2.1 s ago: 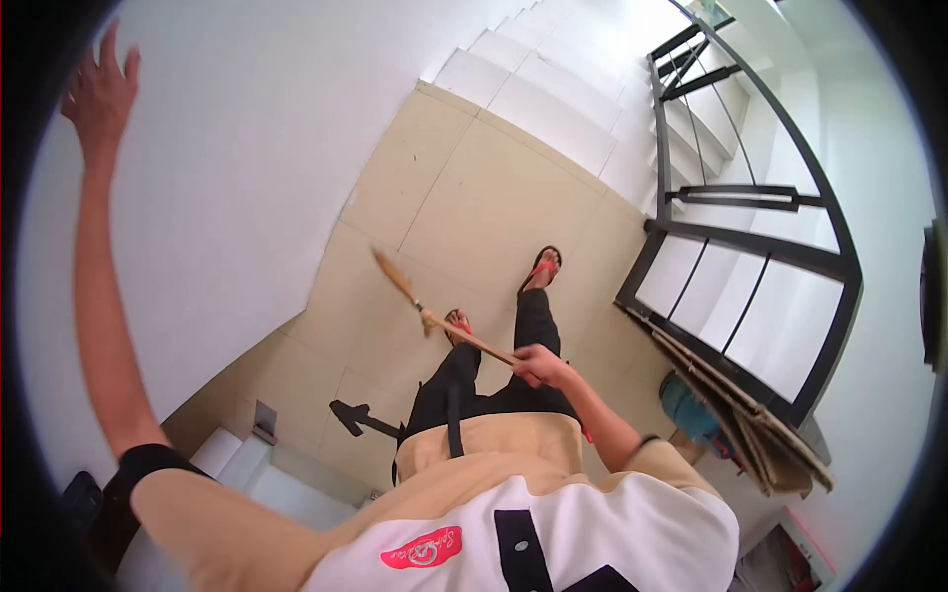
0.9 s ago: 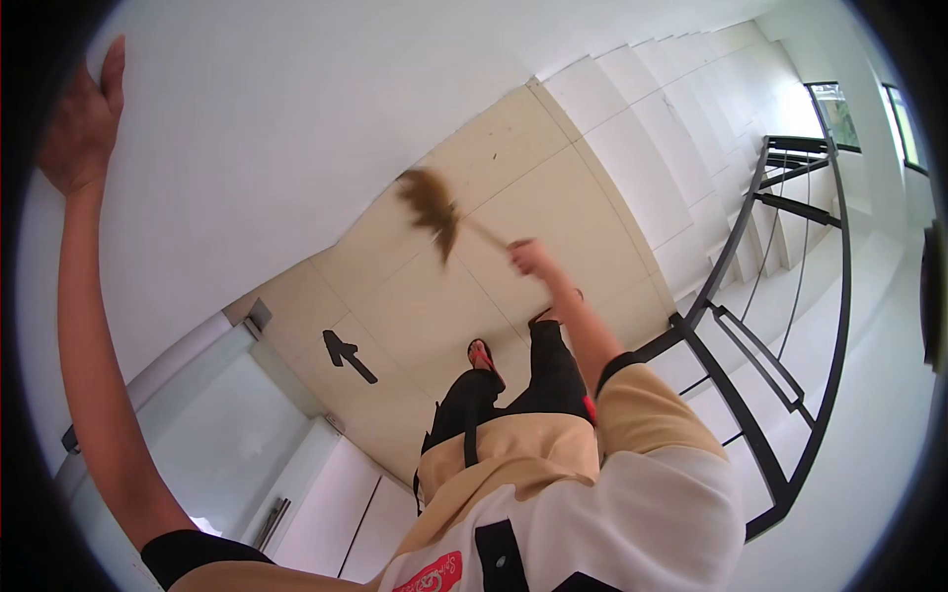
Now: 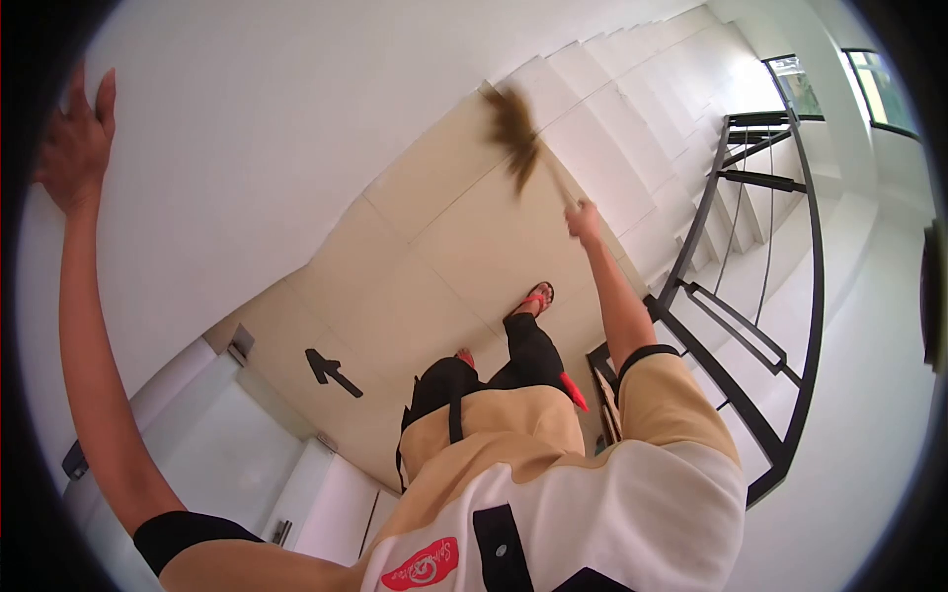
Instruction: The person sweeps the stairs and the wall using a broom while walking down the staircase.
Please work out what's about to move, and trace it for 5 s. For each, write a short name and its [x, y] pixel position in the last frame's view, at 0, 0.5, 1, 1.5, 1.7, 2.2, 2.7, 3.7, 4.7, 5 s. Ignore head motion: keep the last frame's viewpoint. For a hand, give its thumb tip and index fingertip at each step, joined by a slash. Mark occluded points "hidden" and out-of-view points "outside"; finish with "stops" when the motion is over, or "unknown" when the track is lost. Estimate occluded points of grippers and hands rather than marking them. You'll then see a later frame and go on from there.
straw broom with wooden handle: [545, 157] [526, 180] [474, 195] [671, 245] [622, 294] [693, 91] [698, 247] [618, 137] [586, 82] [682, 110]
right hand: [566, 208]/[571, 205] [594, 305]/[593, 286] [518, 237]/[518, 235] [638, 346]/[638, 338] [609, 319]/[610, 326] [651, 149]/[648, 146] [665, 263]/[672, 265] [594, 134]/[592, 141] [556, 85]/[554, 83] [624, 151]/[635, 147]

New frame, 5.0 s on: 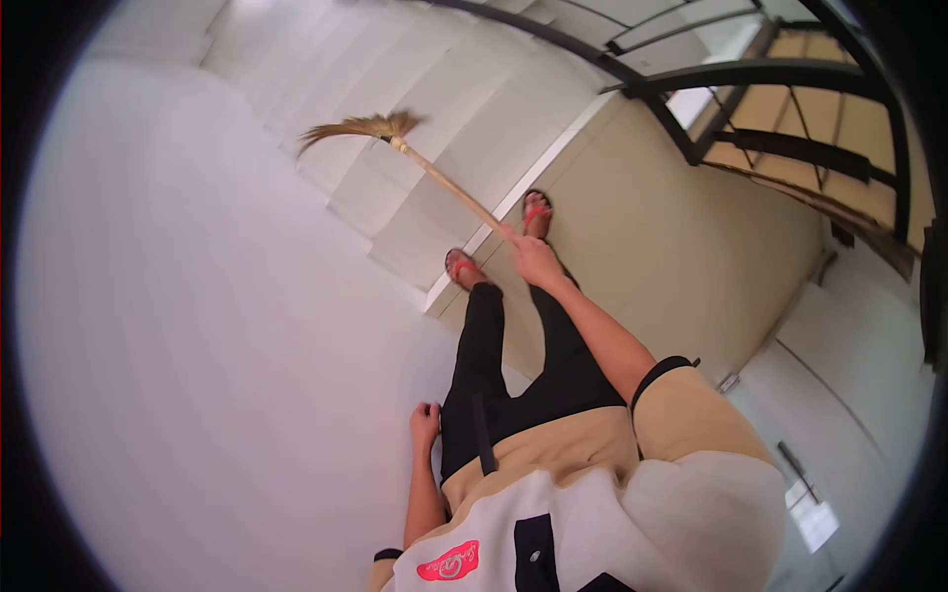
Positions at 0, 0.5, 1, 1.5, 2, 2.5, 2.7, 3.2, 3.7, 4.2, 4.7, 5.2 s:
straw broom with wooden handle: [418, 160] [596, 105] [603, 82] [622, 110] [588, 97] [580, 98] [587, 101] [577, 104] [580, 111] [576, 115] [569, 114] [545, 82]
left hand: [435, 403]/[433, 411] [440, 465]/[443, 462] [384, 302]/[370, 298] [342, 233]/[341, 220] [330, 245]/[342, 244] [304, 263]/[318, 275] [311, 265]/[326, 277] [319, 260]/[334, 268] [318, 271]/[337, 260] [314, 275]/[339, 262] [334, 267]/[345, 256] [341, 260]/[352, 248]
right hand: [522, 250]/[508, 231] [627, 200]/[622, 178] [627, 186]/[625, 161] [605, 206]/[613, 190] [580, 195]/[585, 178] [583, 193]/[588, 177] [586, 195]/[591, 180] [579, 194]/[584, 179] [582, 204]/[591, 188] [584, 209]/[598, 191] [588, 207]/[600, 190] [575, 179]/[584, 157]

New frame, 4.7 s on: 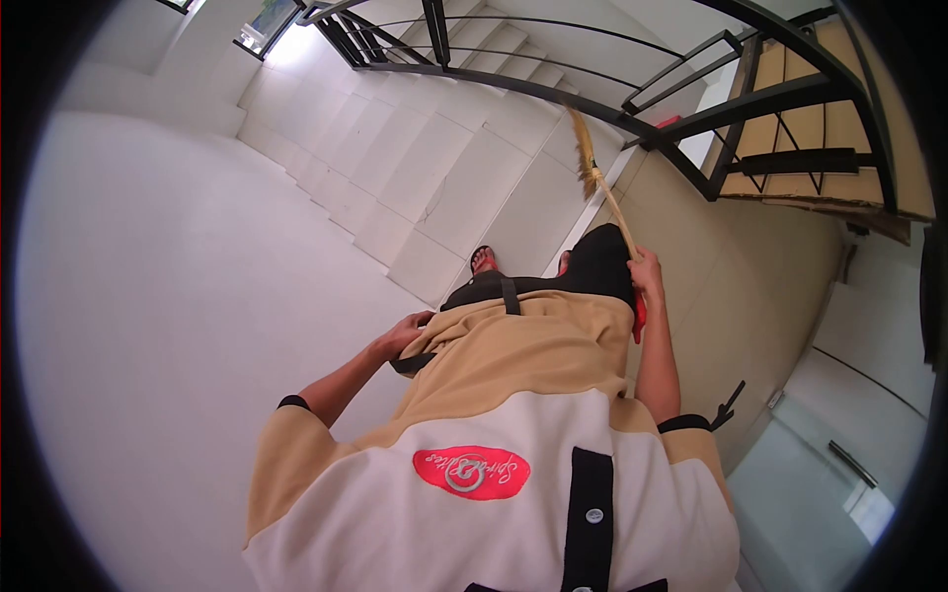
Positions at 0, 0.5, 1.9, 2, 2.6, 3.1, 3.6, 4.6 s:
straw broom with wooden handle: [604, 188] [582, 164] [531, 83] [533, 82] [521, 137] [522, 108] [515, 128] [510, 109]
left hand: [439, 331]/[444, 322] [445, 326]/[449, 316] [499, 359]/[486, 358] [499, 363]/[487, 362] [502, 377]/[486, 376] [489, 385]/[473, 382] [466, 412]/[467, 404] [509, 367]/[510, 368]
right hand: [629, 263]/[636, 247] [616, 242]/[621, 223] [584, 127]/[574, 118] [583, 123]/[574, 115] [533, 172]/[533, 169] [597, 182]/[587, 163] [606, 203]/[599, 182] [563, 134]/[557, 121]

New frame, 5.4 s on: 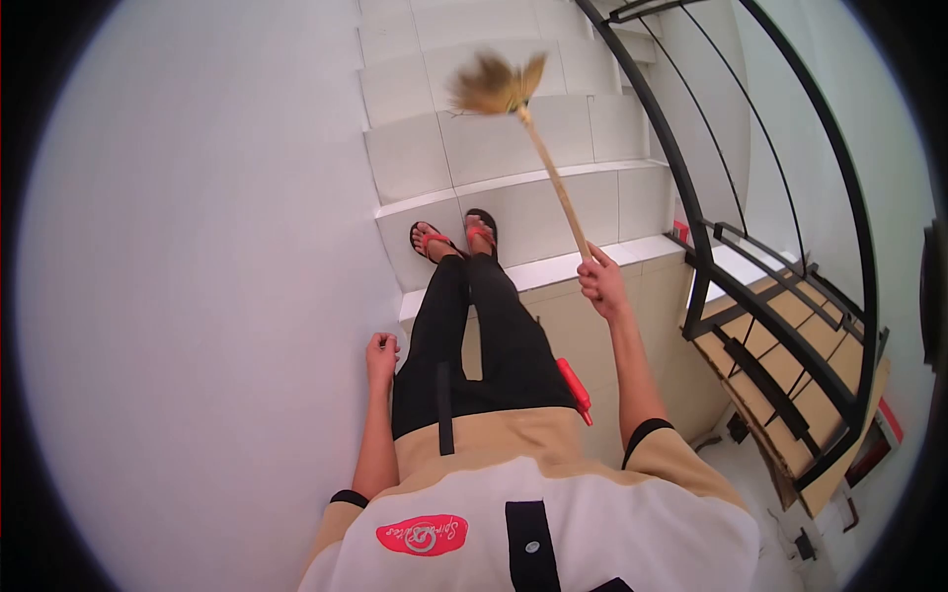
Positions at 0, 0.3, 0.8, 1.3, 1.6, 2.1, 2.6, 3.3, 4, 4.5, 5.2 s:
straw broom with wooden handle: [536, 141] [563, 126] [493, 76] [446, 134] [405, 175] [523, 2] [491, 239] [470, 167] [578, 115] [499, 103] [548, 53]
left hand: [394, 336]/[395, 339] [397, 331]/[399, 333] [429, 369]/[430, 372] [417, 380]/[419, 382] [407, 372]/[408, 373] outside [224, 578]/[218, 580] [220, 554]/[221, 563] [220, 548]/[224, 558] stops
right hand: [588, 258]/[583, 245] [588, 246]/[596, 218] [528, 182]/[534, 159] [478, 235]/[473, 228] [445, 190]/[448, 192] [575, 100]/[566, 110] [639, 297]/[636, 310] [540, 159]/[545, 162] [568, 175]/[576, 164] [616, 209]/[606, 231] [607, 165]/[604, 146]

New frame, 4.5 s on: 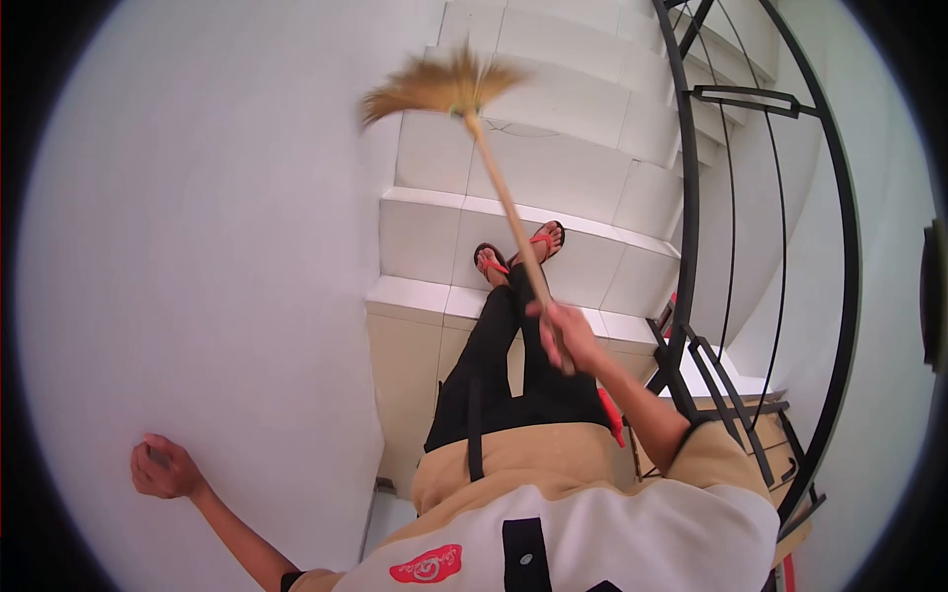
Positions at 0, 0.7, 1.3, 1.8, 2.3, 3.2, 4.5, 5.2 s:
straw broom with wooden handle: [489, 160] [579, 115] [596, 97] [651, 58] [638, 72] [481, 3] [471, 4] [530, 44]
left hand: [140, 432]/[141, 440] [140, 432]/[141, 440] [236, 112]/[234, 110] [451, 150]/[439, 149] [477, 151]/[453, 135] [406, 147]/[388, 139] [411, 147]/[394, 140] [429, 147]/[411, 139]
right hand: [554, 304]/[536, 318] [587, 247]/[595, 227] [634, 161]/[627, 166] [654, 140]/[662, 129] [657, 152]/[655, 146] [472, 44]/[468, 43] [484, 42]/[480, 41] [539, 86]/[541, 92]

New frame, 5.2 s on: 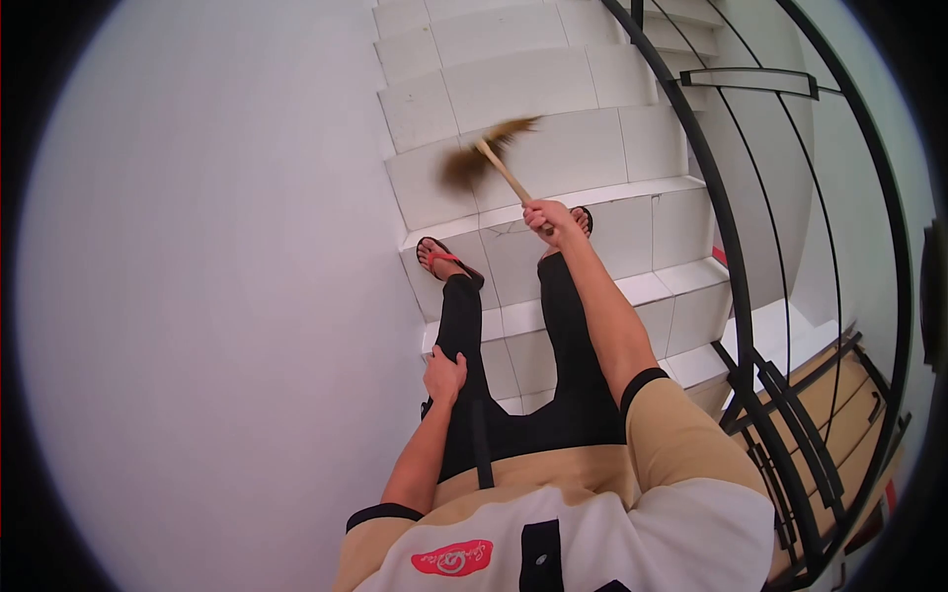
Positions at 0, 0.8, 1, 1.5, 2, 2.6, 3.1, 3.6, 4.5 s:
straw broom with wooden handle: [495, 161] [565, 43] [596, 22] [668, 132] [632, 17] [568, 70] [383, 58] outside [432, 78]
left hand: [459, 356]/[438, 352] [520, 276]/[491, 260] [516, 251]/[491, 232] [456, 196]/[433, 180] [450, 175]/[427, 161] [441, 196]/[418, 186] [397, 206]/[378, 203] [404, 206]/[386, 203] [416, 198]/[396, 196]
right hand: [532, 218]/[536, 220] [616, 169]/[613, 169] [631, 129]/[630, 114] [661, 185]/[659, 183] [672, 115]/[675, 99] [566, 117]/[568, 116] [391, 90]/[393, 92] outside [444, 112]/[445, 116]

